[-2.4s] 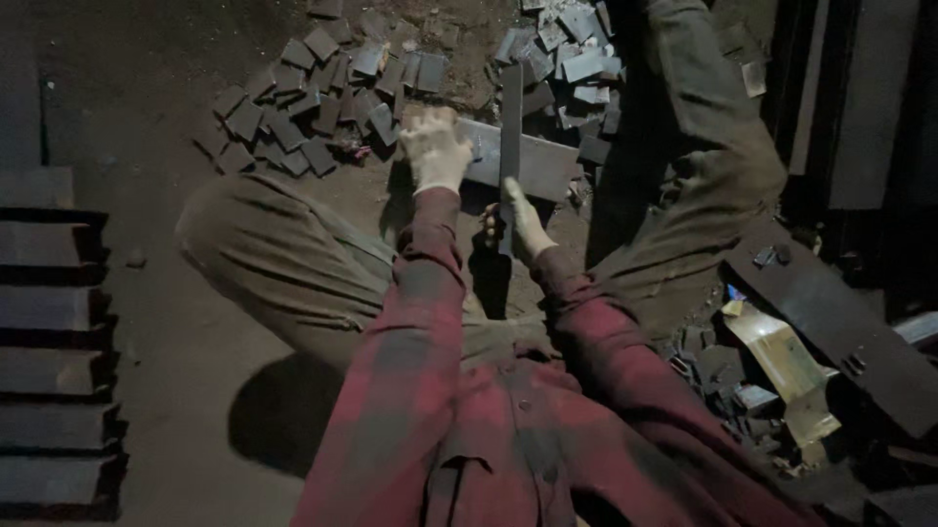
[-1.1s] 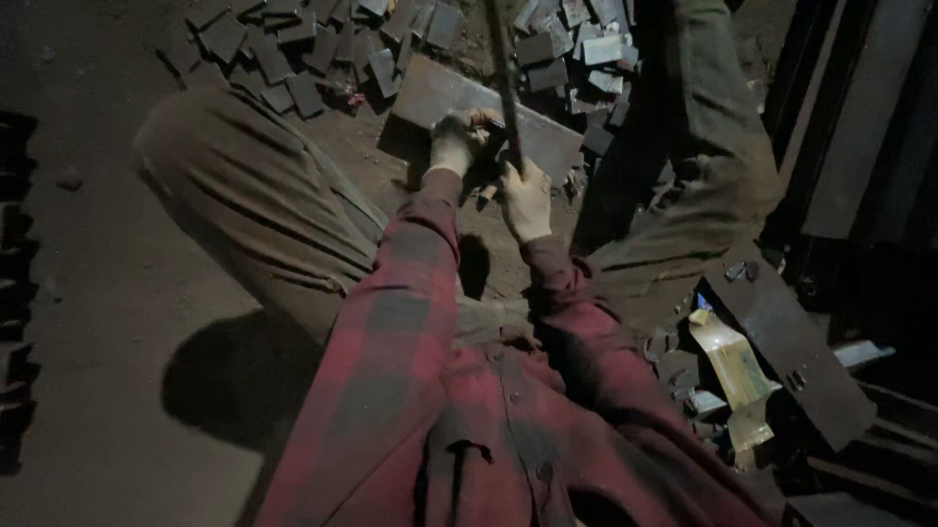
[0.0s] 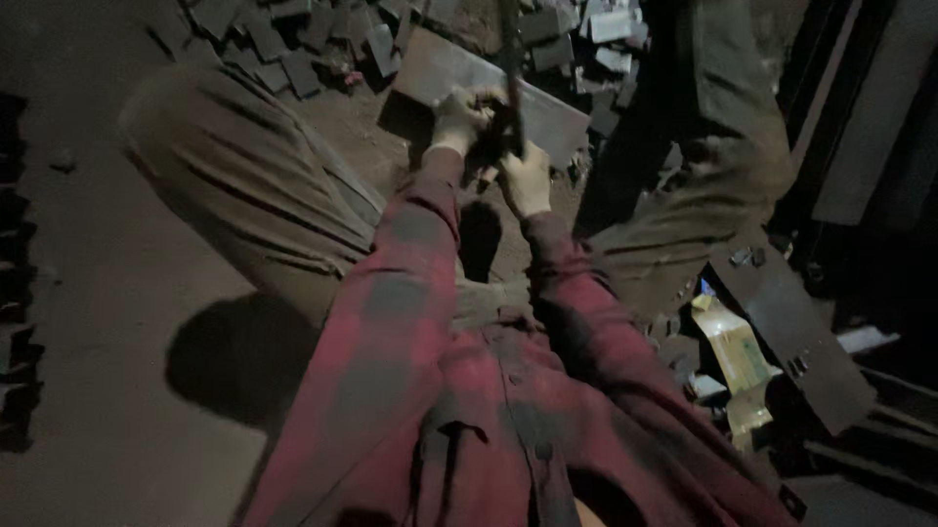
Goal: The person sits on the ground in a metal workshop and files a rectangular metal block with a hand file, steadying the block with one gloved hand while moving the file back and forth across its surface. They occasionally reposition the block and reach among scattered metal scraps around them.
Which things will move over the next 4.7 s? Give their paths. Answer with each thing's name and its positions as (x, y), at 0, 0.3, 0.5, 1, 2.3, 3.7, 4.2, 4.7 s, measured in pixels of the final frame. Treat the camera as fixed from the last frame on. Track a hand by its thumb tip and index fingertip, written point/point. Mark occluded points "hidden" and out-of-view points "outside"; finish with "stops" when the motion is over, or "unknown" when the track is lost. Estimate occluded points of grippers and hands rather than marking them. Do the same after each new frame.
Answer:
long flat metal hand file: (511, 76) (505, 76) (520, 69) (509, 75) (561, 95) (500, 77) (534, 58) (566, 70)
small rectangular steel plate: (491, 108) (488, 106) (492, 105) (464, 87) hidden hidden hidden hidden
small rectangular steel plate: hidden hidden hidden hidden hidden (453, 79) (468, 92) (474, 97)
left hand: (500, 97)/(490, 86) (501, 101)/(485, 84) (497, 92)/(483, 80) (467, 74)/(462, 88) outside (441, 45)/(447, 56) (468, 76)/(458, 89) (476, 78)/(468, 97)
right hand: (506, 146)/(502, 152) (502, 142)/(505, 141) (509, 138)/(508, 139) (515, 115)/(496, 141) (559, 127)/(509, 154) (501, 120)/(483, 160) (507, 127)/(501, 120) (518, 123)/(511, 120)

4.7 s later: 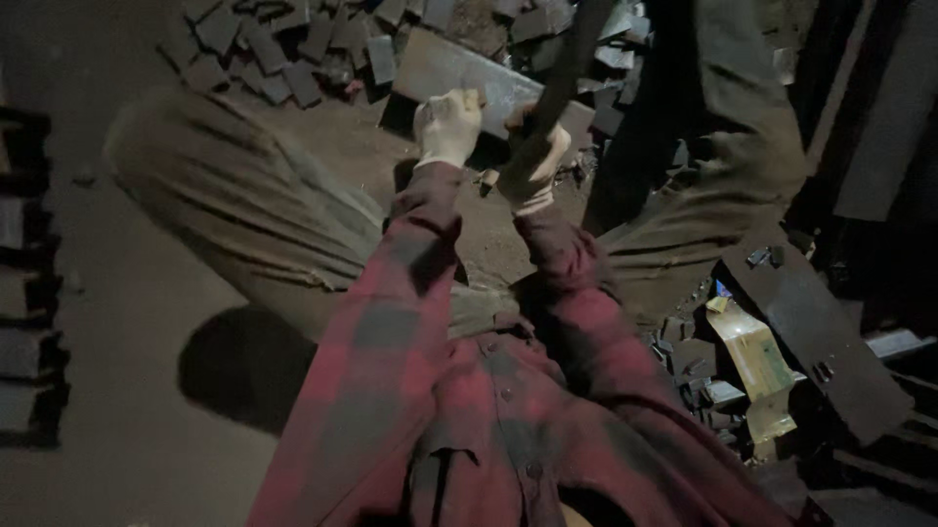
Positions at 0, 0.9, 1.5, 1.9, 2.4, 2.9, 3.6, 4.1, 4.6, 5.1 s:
long flat metal hand file: (564, 70) (545, 78) (486, 88) (512, 94) (517, 72) (490, 90) (509, 65) (484, 86) (518, 98) (539, 85)
small rectangular steel plate: (475, 101) (469, 93) (457, 88) (437, 50) (465, 94) (469, 111) (468, 101) (471, 101) (471, 88) hidden
left hand: (476, 82)/(469, 100) (473, 79)/(468, 92) (469, 72)/(459, 100) (463, 72)/(447, 32) (472, 84)/(458, 88) (471, 94)/(466, 87) (464, 84)/(458, 89) (469, 81)/(466, 82) (491, 74)/(480, 75) (386, 57)/(370, 25)
right hand: (517, 126)/(511, 123) (506, 118)/(503, 121) (484, 122)/(489, 96) (519, 119)/(483, 169) (511, 120)/(507, 144) (487, 130)/(484, 139) (504, 118)/(500, 126) (483, 132)/(487, 126) (521, 123)/(498, 161) (510, 123)/(491, 153)

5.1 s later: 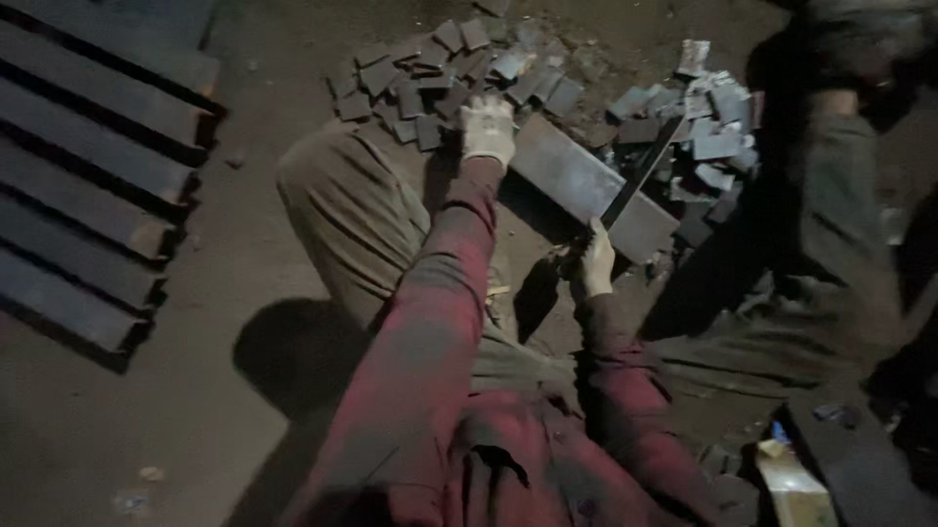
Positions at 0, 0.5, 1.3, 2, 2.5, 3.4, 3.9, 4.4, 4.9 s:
long flat metal hand file: (633, 183) (604, 199) (598, 197) (601, 197) (599, 196) (600, 187) (611, 169) (637, 170) (650, 175)
small rectangular steel plate: hidden hidden hidden (545, 107) (542, 150) (569, 174) (575, 177) stops
left hand: (502, 127)/(497, 98) (534, 111)/(536, 98) (560, 126)/(547, 111) (556, 85)/(546, 97) (547, 133)/(536, 150) (576, 156)/(565, 160) (581, 155)/(572, 162) (585, 162)/(581, 169) (589, 166)/(584, 169)
right hand: (596, 209)/(571, 231) (567, 227)/(551, 235) (555, 238)/(543, 250) (556, 231)/(543, 247) (560, 226)/(548, 239) (575, 223)/(563, 245) (582, 215)/(581, 230) (592, 212)/(589, 230) (592, 209)/(583, 221)

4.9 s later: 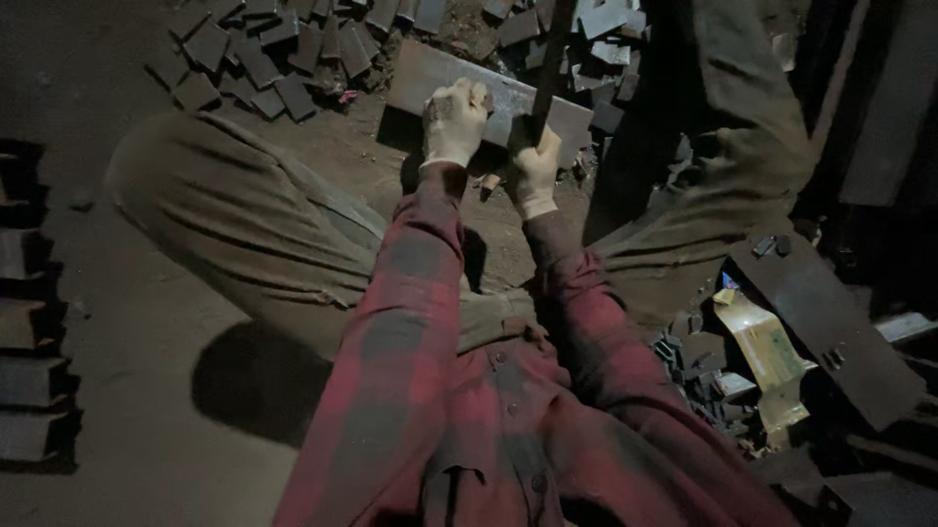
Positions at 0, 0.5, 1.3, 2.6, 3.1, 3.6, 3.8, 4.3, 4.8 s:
long flat metal hand file: (550, 70) (515, 100) (557, 73) (519, 96) (508, 99) (497, 91) (531, 90) (525, 101) (527, 100)
small rectangular steel plate: (482, 101) (484, 104) (489, 102) (483, 96) (482, 96) (477, 90) (461, 76) hidden hidden
left hand: (485, 80)/(482, 86) (488, 79)/(481, 87) (493, 87)/(483, 94) (482, 77)/(474, 84) (483, 76)/(477, 84) (476, 71)/(471, 79) (463, 55)/(458, 65) (424, 21)/outside outside
right hand: (504, 127)/(499, 142) (495, 136)/(497, 144) (508, 132)/(506, 147) (509, 131)/(514, 130) (511, 131)/(515, 135) (493, 136)/(498, 153) (506, 139)/(499, 165) (501, 144)/(494, 175) (498, 136)/(487, 165)

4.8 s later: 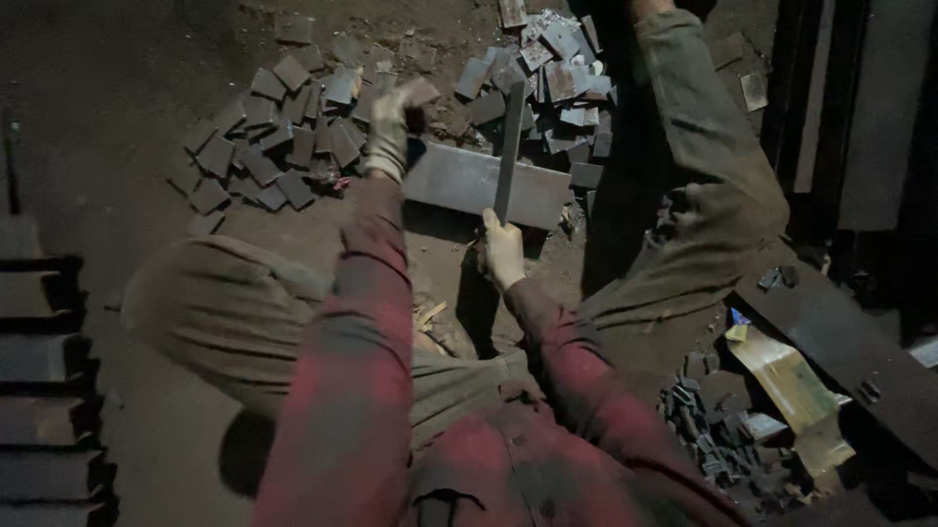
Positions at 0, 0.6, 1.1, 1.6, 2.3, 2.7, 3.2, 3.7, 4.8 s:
long flat metal hand file: (509, 164) (513, 144) (507, 138) (519, 138) (484, 153) (508, 153) (519, 142) (530, 147) (483, 150)
small rusty steel plate: (418, 94) (459, 165) (468, 169) (474, 172) (471, 172) stops
left hand: (420, 80)/(433, 78) (464, 153)/(453, 162) (470, 162)/(466, 171) (472, 165)/(470, 175) (470, 164)/(460, 174) (471, 175)/(450, 152) (463, 154)/(457, 160) stops
right hand: (485, 199)/(479, 227) (522, 185)/(493, 210) (496, 197)/(492, 203) (497, 196)/(499, 202) (493, 190)/(492, 228) (514, 190)/(490, 234) (496, 197)/(492, 193) (493, 201)/(493, 196) (478, 198)/(482, 206)

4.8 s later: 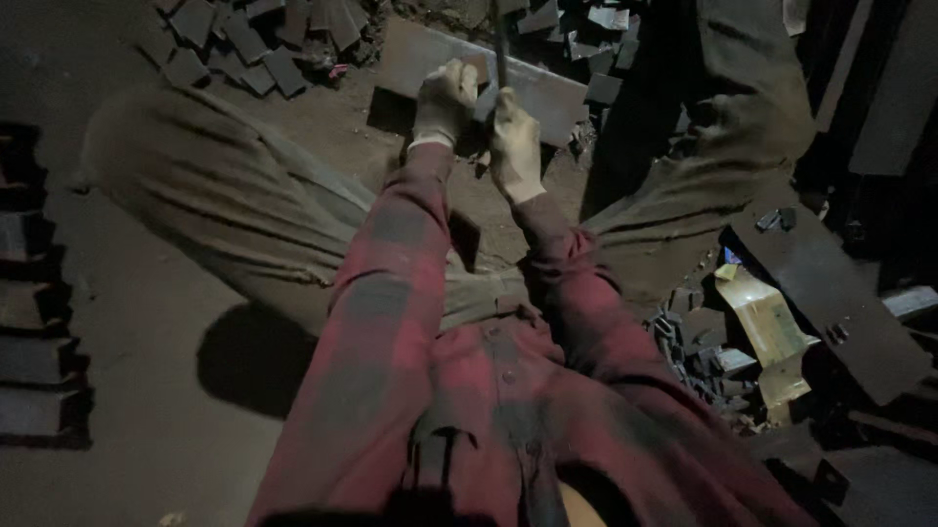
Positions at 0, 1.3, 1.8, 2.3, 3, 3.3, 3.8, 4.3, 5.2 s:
long flat metal hand file: (500, 47) (523, 74) (523, 74) (528, 71) (531, 53) (504, 75) (511, 79) (487, 73) (512, 77)
small rectangular steel plate: hidden hidden outside (450, 67) (460, 84) (456, 78) (442, 70) (448, 70) (447, 49)
left hand: (476, 54)/(470, 65) outside outside (451, 42)/(443, 49) (468, 68)/(460, 79) (459, 55)/(450, 74) (442, 50)/(440, 66) (438, 45)/(435, 57) (460, 43)/(438, 48)
right hand: (488, 103)/(491, 115) (515, 125)/(486, 164) (526, 117)/(481, 148) (532, 108)/(480, 146) (513, 91)/(492, 135) (487, 116)/(486, 128) (494, 111)/(495, 116) (480, 121)/(483, 127) (501, 117)/(494, 153)

